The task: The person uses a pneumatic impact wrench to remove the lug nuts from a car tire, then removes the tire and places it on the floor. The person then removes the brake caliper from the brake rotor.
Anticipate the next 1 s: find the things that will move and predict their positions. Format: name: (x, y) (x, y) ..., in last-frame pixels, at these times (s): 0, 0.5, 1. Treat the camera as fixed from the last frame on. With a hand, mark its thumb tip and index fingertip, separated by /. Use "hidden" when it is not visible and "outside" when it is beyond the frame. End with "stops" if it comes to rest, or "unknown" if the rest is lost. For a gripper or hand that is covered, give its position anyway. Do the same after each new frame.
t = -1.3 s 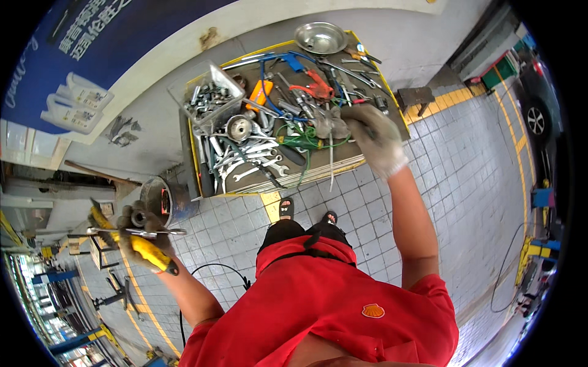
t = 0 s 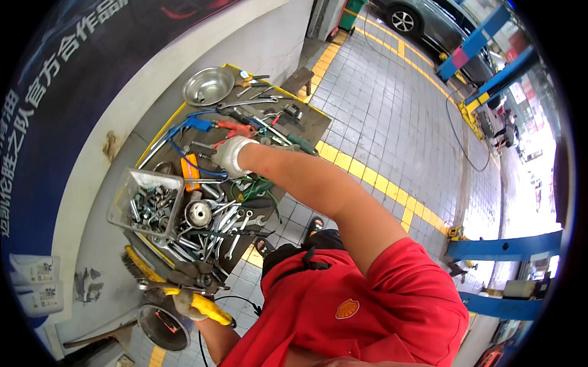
yellow wire brush, wrench and socket bunch: (175, 288) (322, 197) (392, 150)
small silver socket bit: hidden (368, 172) (383, 172)
left hand: (188, 294)/(187, 284) (338, 210)/(338, 205) (396, 142)/(393, 142)
right hand: (236, 172)/(221, 163) (368, 168)/(352, 161) (379, 158)/(374, 158)

